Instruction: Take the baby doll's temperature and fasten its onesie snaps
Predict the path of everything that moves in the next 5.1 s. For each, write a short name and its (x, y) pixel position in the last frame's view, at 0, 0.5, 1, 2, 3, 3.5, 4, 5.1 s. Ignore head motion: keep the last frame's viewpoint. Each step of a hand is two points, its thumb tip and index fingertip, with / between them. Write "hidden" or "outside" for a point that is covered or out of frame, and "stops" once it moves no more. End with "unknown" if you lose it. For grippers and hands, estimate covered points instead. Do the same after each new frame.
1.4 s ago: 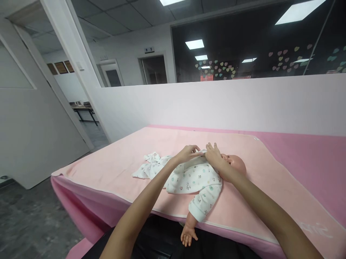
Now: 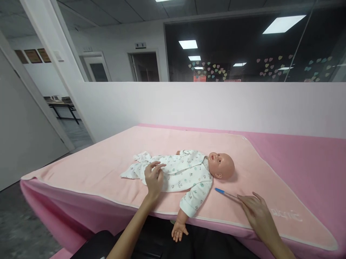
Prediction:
left hand: (161, 169)/(167, 167) (200, 160)/(201, 162) (196, 157)/(199, 158) (198, 160)/(201, 159) (197, 160)/(199, 161) (197, 161)/(198, 161) (194, 163)/(197, 162) (185, 165)/(189, 162)
right hand: (243, 202)/(236, 198) (204, 167)/(200, 161) (202, 165)/(198, 160) (202, 162)/(198, 159) (203, 162)/(200, 163) (203, 164)/(200, 164) (202, 164)/(198, 163) (190, 166)/(188, 165)

